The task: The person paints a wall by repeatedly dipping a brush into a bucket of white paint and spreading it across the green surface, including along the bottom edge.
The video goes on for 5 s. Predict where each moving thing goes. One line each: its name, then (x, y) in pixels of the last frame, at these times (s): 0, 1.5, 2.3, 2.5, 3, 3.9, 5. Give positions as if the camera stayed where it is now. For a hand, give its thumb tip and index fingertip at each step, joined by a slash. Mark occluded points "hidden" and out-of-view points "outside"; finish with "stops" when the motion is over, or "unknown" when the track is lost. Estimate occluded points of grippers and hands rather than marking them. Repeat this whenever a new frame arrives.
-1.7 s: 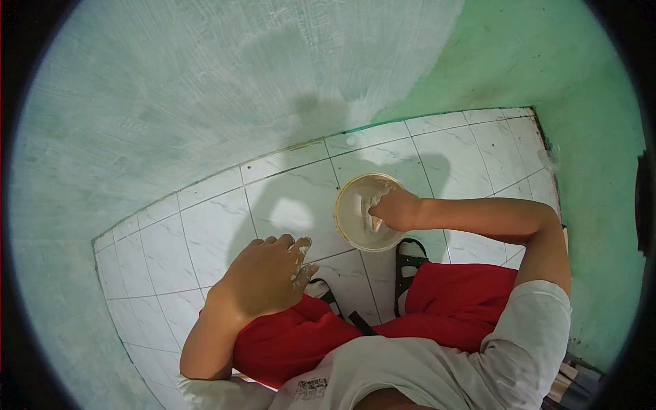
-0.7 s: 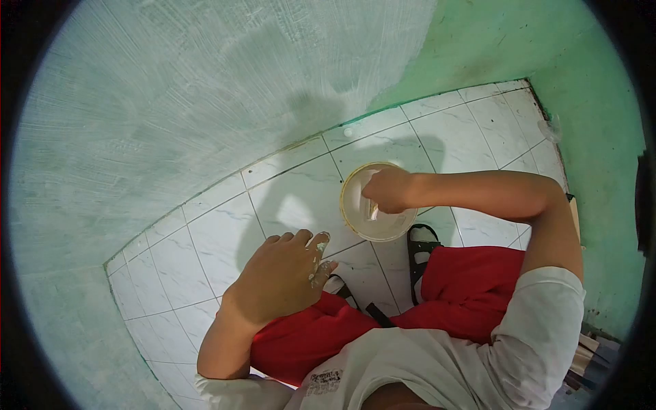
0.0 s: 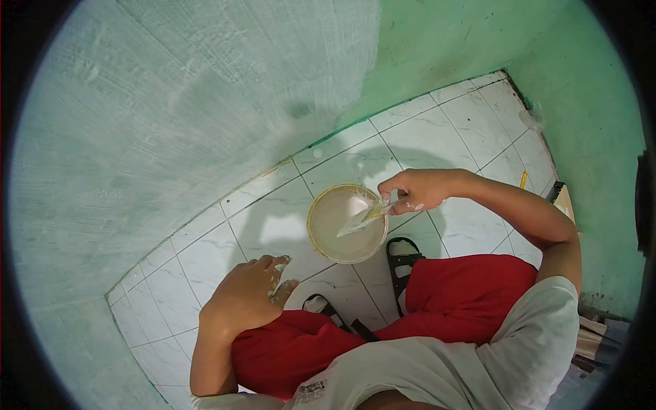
paint brush: (369, 216) (373, 217) (376, 216) (377, 217) (381, 213) (382, 209) (384, 199)
left hand: (293, 283)/(283, 262) (288, 283)/(278, 266) (290, 282)/(280, 267) (290, 282)/(280, 267) (290, 282)/(277, 278) (292, 282)/(279, 276) (296, 281)/(285, 267)
right hand: (396, 215)/(394, 206) (399, 209)/(399, 203) (398, 209)/(394, 205) (400, 210)/(396, 206) (404, 206)/(400, 202) (402, 206)/(398, 200) (406, 201)/(399, 190)

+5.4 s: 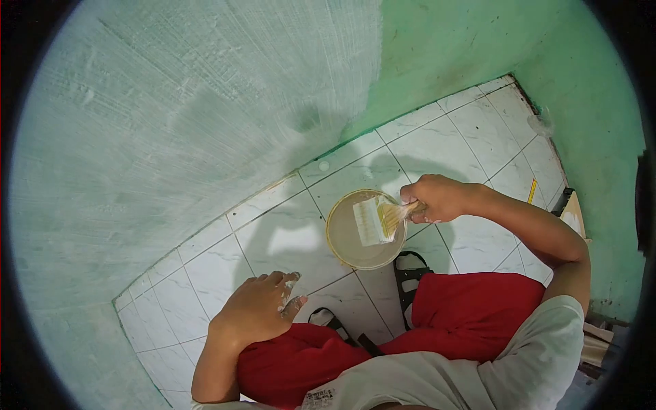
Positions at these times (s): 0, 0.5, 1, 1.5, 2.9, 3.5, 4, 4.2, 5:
paint brush: (386, 217) (379, 144) (366, 146) (356, 144) (363, 144) (361, 113) (369, 144) (364, 144) (356, 138)
left hand: (300, 299)/(290, 285) (301, 294)/(288, 287) (296, 287)/(287, 273) (298, 290)/(293, 269) unknown
right hand: (418, 219)/(416, 206) (396, 165)/(401, 166) (368, 152)/(370, 160) (359, 149)/(360, 156) (366, 148)/(368, 155) (368, 116)/(372, 125) (376, 147)/(379, 156) (368, 148)/(370, 155) (358, 140)/(361, 148)

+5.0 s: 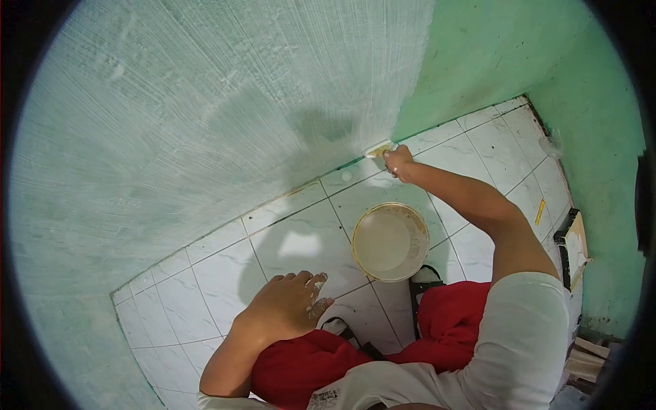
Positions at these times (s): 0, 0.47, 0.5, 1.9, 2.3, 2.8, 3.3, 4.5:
paint brush: (382, 151) (394, 161) (393, 161) (406, 151) (417, 141) (414, 153) (403, 150) (426, 123)
left hand: (328, 302)/(319, 281) (330, 302)/(320, 281) (330, 303)/(320, 281) (336, 297)/(325, 277) stops
right hand: (384, 153)/(387, 161) (400, 166)/(402, 174) (399, 166)/(401, 174) (411, 154)/(411, 162) (425, 148)/(426, 156) (420, 157)/(422, 165) (406, 153)/(407, 161) (433, 124)/(437, 132)

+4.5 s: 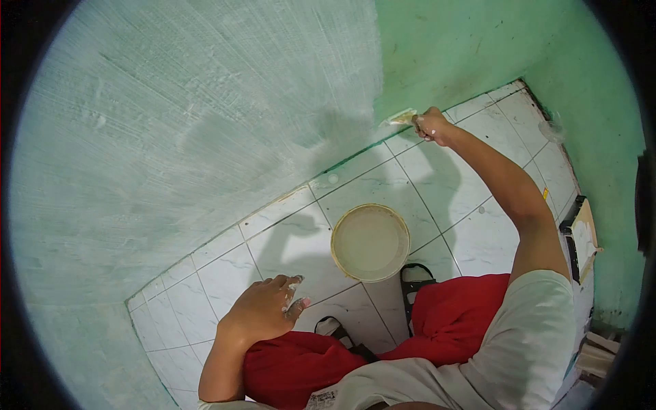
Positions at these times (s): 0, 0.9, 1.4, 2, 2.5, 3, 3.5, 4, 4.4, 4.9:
paint brush: (404, 119) (399, 146) (395, 107) (396, 135) (387, 99) (403, 56) (389, 113) (394, 146) (388, 115) (422, 42)
right hand: (412, 120)/(416, 128) (408, 149)/(407, 140) (412, 109)/(411, 103) (412, 134)/(411, 129) (406, 102)/(406, 94) (426, 94)/(425, 75) (395, 143)/(394, 125) (403, 164)/(401, 154) (396, 116)/(401, 114) (451, 51)/(452, 49)

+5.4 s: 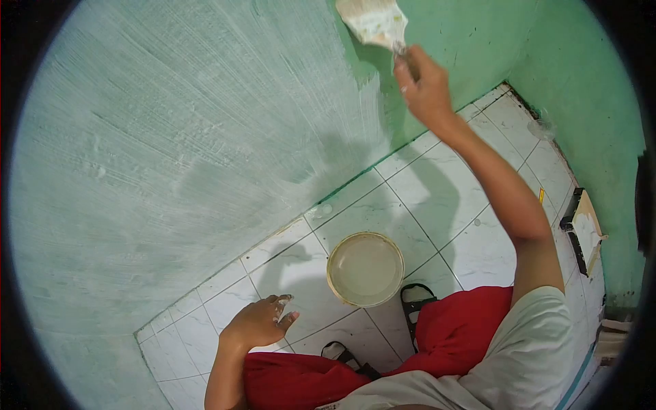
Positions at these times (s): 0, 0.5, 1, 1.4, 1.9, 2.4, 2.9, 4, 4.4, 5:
paint brush: (379, 26) (390, 122) (395, 152) (401, 68) (362, 180) (358, 267) (358, 270) (356, 270) (354, 266) (380, 258)
left hand: (296, 314)/(286, 301) (297, 318)/(287, 304) (294, 325)/(283, 308) (291, 329)/(283, 313) (286, 329)/(278, 313) (283, 329)/(276, 318) (277, 331)/(271, 316) (299, 329)/(297, 312) (313, 329)/(309, 311) (334, 325)/(324, 307)
right hand: (398, 64)/(402, 54) (400, 149)/(401, 141) (406, 158)/(405, 150) (419, 68)/(418, 56) (394, 168)/(387, 153) (381, 264)/(370, 262) (377, 265)/(371, 263) (367, 269)/(366, 268) (376, 267)/(369, 260) (401, 257)/(399, 250)

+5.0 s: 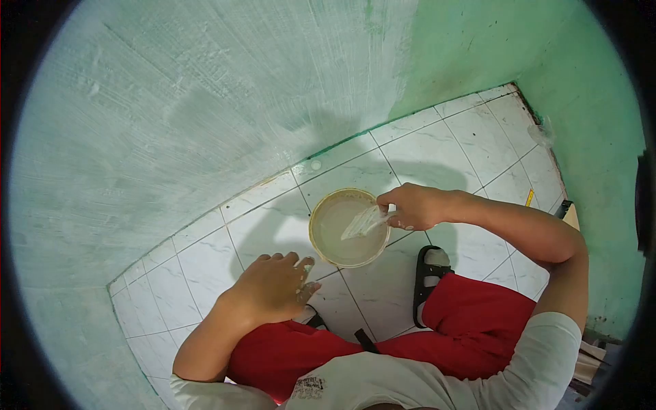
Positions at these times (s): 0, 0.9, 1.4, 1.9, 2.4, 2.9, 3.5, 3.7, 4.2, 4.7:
paint brush: (369, 220) (382, 205) (383, 200) (379, 201) stops
left hand: (314, 286)/(304, 266) (328, 286)/(308, 282) (326, 287)/(307, 282) (322, 268)/(301, 261) (315, 269)/(296, 262) (315, 271)/(296, 265) (353, 261)/(334, 246) (347, 240)/(330, 230) (326, 234)/(310, 225) (318, 224)/(302, 218)
right hand: (392, 222)/(390, 215) (401, 202)/(397, 200) (403, 194)/(398, 192) (400, 198)/(396, 194) (401, 197)/(398, 196) (404, 201)/(403, 194) (400, 204)/(408, 201) (407, 204)/(414, 204) (399, 199)/(410, 201) (402, 204)/(410, 202)

